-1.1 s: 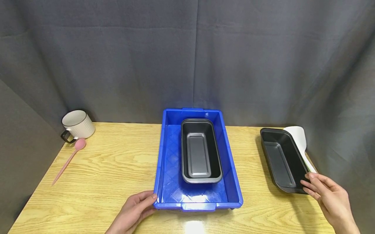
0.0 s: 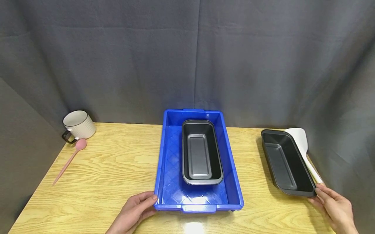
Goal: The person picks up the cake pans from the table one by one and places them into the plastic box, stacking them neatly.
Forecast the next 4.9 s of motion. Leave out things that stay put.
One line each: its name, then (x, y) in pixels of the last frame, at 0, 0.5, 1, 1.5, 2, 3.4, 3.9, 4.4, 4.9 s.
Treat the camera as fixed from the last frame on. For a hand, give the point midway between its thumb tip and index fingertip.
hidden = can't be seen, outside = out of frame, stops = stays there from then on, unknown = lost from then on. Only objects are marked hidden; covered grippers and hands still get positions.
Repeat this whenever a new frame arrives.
dark gray rectangular cake pan: (287, 162) (287, 162) (286, 163) (286, 162) (287, 161) (267, 137) (244, 132) (223, 132) (208, 141)
right hand: (307, 181) (304, 184) (304, 184) (305, 184) (304, 183) (287, 161) (267, 153) (249, 151) (234, 156)

